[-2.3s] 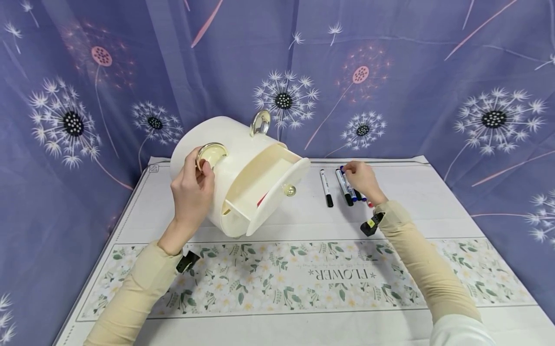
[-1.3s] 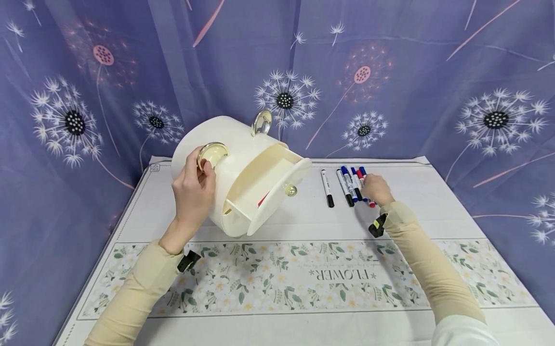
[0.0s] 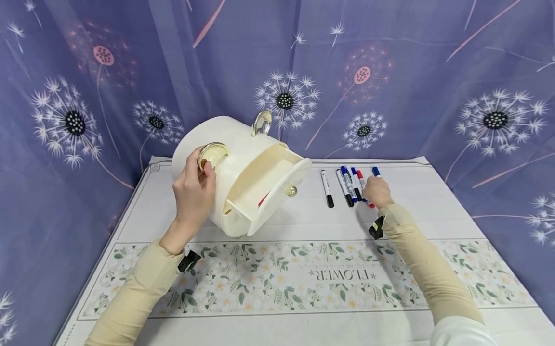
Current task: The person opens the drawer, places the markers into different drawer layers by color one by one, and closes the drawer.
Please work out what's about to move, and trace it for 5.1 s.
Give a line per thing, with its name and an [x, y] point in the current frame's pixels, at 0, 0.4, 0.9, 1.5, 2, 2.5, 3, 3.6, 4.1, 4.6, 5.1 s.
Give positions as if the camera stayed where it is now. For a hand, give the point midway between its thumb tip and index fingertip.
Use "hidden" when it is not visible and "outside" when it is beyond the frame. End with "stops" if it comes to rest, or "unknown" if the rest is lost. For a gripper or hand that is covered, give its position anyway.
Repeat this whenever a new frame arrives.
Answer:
red-capped white marker: [364, 187] [364, 187] [366, 184] [366, 182] [363, 179] [363, 177] [357, 172] [351, 166] [346, 162] [342, 159] [335, 155]
right hand: [372, 192] [370, 194] [373, 193] [371, 191] [368, 190] [367, 187] [362, 181] [358, 177] [356, 172] [352, 169] [346, 165]

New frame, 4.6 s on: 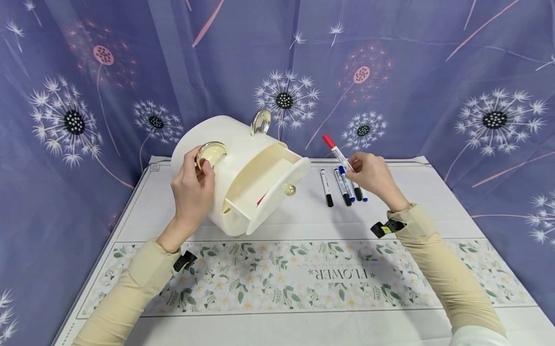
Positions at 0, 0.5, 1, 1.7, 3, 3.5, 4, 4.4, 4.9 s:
red-capped white marker: [341, 158] [334, 154] [328, 151] [310, 152] [274, 174] [268, 174] stops
right hand: [351, 169] [346, 164] [340, 157] [329, 149] [307, 160] [310, 155] [318, 161] [307, 176] [297, 188]

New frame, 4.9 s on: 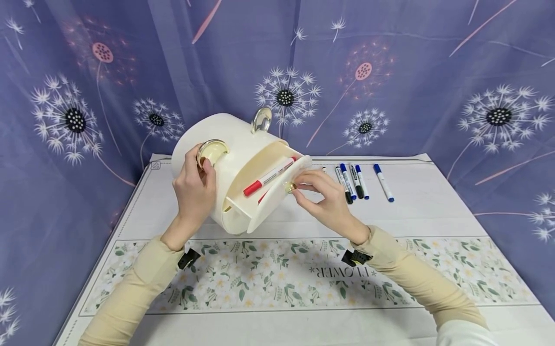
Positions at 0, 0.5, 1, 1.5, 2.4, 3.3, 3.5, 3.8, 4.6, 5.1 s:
cream arched drawer with gold knob: [271, 185] [270, 186] [269, 183] [267, 183] [264, 180] [261, 179] [260, 178] [260, 178] [258, 175] [257, 174]
right hand: [298, 187] [293, 190] [290, 189] [289, 187] [282, 183] [275, 181] [274, 181] [272, 181] [267, 177] [266, 176]

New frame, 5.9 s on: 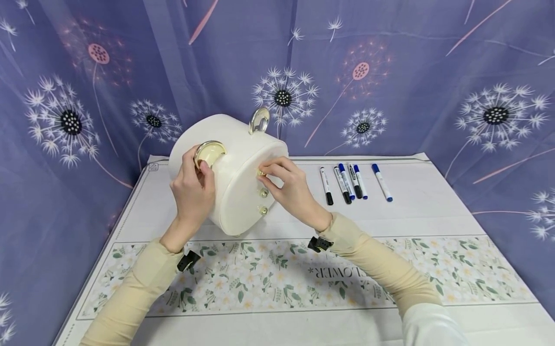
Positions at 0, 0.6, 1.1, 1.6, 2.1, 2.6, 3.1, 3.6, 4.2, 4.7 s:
right hand: [262, 174] [267, 176] [264, 194] [264, 196] [265, 197] [265, 198] [267, 199] stops

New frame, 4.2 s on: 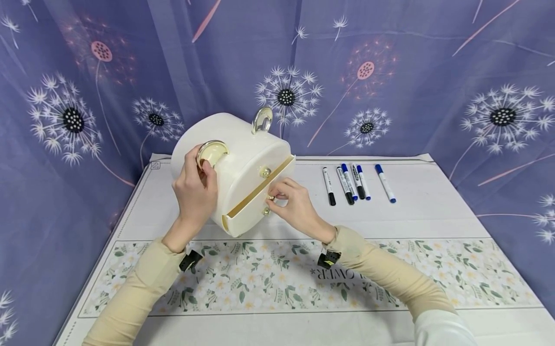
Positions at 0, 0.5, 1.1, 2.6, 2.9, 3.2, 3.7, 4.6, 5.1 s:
cream rectangular drawer with gold knob: [262, 197] [262, 197] [263, 199] [266, 200] [266, 201] [266, 201] [267, 202] stops
right hand: [272, 200] [273, 200] [276, 201] [282, 205] [283, 206] [285, 206] [288, 208] [293, 212] [295, 213]

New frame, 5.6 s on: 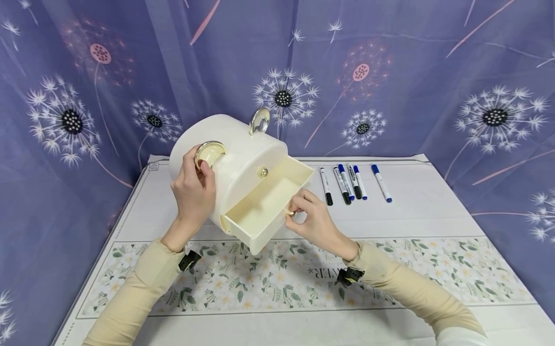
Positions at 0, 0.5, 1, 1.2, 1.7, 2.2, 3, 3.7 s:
right hand: [294, 214] [293, 213] [316, 195] [324, 186] [330, 187] [330, 196] [336, 200] [336, 195]

